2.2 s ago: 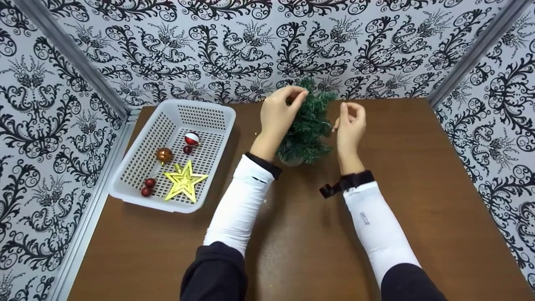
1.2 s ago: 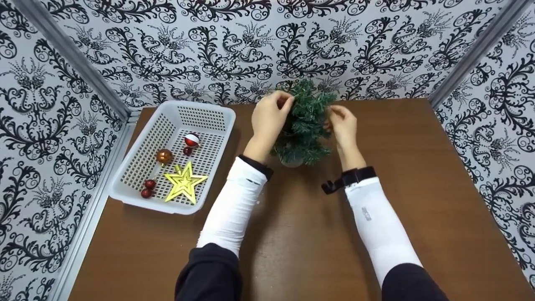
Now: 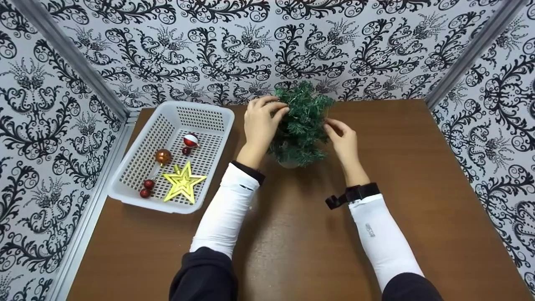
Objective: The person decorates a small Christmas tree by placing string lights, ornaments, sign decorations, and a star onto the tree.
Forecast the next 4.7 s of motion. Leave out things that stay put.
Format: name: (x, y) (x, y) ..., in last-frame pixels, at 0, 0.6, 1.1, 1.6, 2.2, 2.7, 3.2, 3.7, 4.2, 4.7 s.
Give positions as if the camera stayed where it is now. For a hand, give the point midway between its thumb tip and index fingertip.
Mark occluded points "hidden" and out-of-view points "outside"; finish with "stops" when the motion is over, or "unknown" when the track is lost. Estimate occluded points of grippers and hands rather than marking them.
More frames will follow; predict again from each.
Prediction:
small red ball ornament: (145, 193) (145, 193) (145, 193) (145, 193) (145, 193) hidden hidden hidden hidden (182, 145)
left hand: (288, 109) (286, 112) (242, 121) (165, 135) (161, 171) (160, 194) (159, 197) (158, 194) (162, 178) (190, 148)
right hand: (327, 124) (327, 126) (327, 129) (325, 132) stops

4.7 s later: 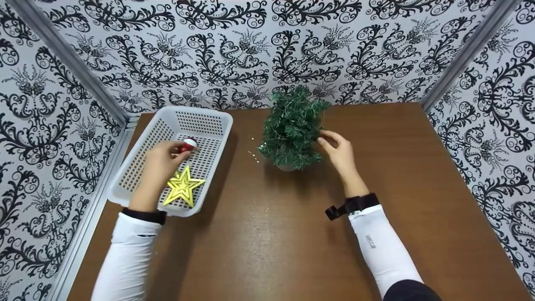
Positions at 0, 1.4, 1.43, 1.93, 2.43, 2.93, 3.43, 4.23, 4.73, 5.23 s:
small red ball ornament: (181, 149) (268, 189) (269, 189) (270, 190) (291, 193) (301, 178) (301, 176) hidden hidden (297, 176)
left hand: (188, 151) (271, 191) (272, 191) (273, 192) (294, 194) (303, 180) (303, 176) (297, 176) (295, 177) (292, 178)
right hand: (322, 137) (280, 196) (280, 196) (286, 197) unknown

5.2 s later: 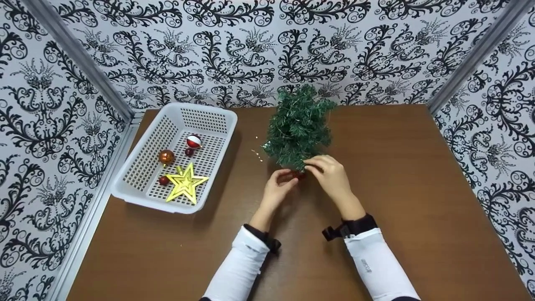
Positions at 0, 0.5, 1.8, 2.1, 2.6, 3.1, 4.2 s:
small red ball ornament: (164, 181) (164, 181) hidden hidden hidden (158, 157) (218, 160)
left hand: (296, 178) (246, 169) (177, 183) (167, 188) (164, 186) (164, 161) (221, 161)

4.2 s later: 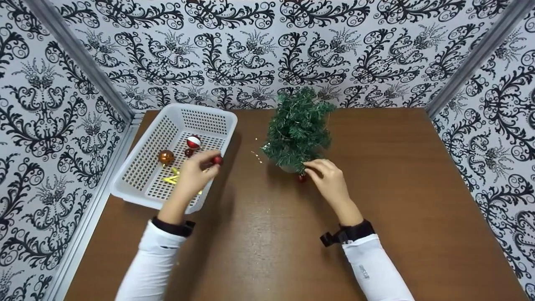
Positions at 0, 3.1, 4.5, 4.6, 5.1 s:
small green Christmas tree: (299, 130) hidden (294, 142) stops
small red ball ornament: (217, 161) (260, 216) (274, 223) (278, 226) (280, 230)
left hand: (220, 162) (263, 217) (277, 224) (280, 227) (284, 231)

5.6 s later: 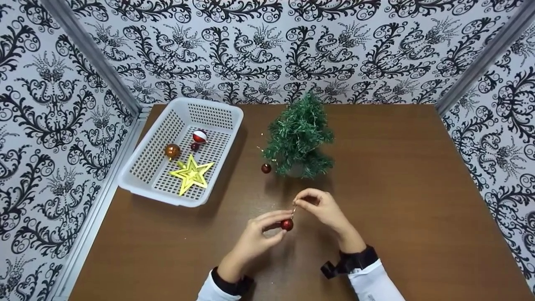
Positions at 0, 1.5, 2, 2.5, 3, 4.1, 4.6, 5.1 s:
small red ball ornament: (287, 225) (294, 216) (302, 201) (301, 191) (300, 186) (299, 180) stops
left hand: (291, 226) (297, 218) (305, 202) (305, 191) (305, 187) (303, 180) stops
right hand: (296, 205) (305, 200) (313, 185) (312, 176) stops

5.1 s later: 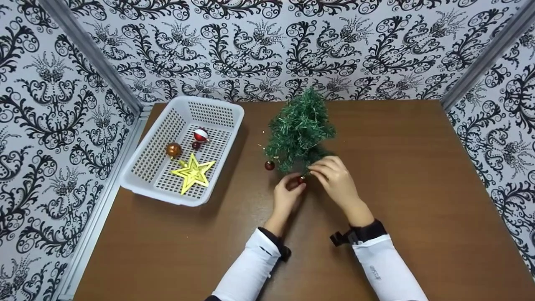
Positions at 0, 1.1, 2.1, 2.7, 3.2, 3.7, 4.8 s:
left hand: (304, 182) (301, 187) (309, 184) (283, 189) (197, 143) (183, 137) (179, 161)
right hand: (312, 172) (344, 153) (331, 160) (313, 174) stops

